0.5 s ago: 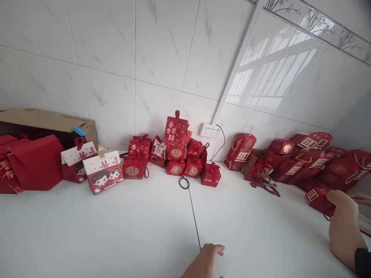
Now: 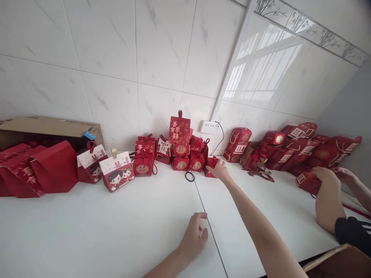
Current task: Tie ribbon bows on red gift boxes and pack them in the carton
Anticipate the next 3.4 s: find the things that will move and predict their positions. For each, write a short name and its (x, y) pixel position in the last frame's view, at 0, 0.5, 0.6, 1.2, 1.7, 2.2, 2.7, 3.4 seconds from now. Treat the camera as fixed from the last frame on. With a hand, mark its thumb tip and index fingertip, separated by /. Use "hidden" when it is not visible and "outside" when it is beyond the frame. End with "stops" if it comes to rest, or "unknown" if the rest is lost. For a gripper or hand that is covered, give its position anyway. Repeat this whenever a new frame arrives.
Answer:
small red gift box with ribbon bow: (212, 168) (195, 198) (190, 208) (181, 211) (181, 209) (182, 211) (184, 217) (187, 219)
left hand: (207, 230)/(207, 218) (181, 215)/(177, 202) (180, 214)/(175, 199) (169, 198)/(169, 204) (166, 198)/(169, 199) (182, 200)/(188, 200) (185, 215)/(187, 214) (188, 214)/(186, 217)

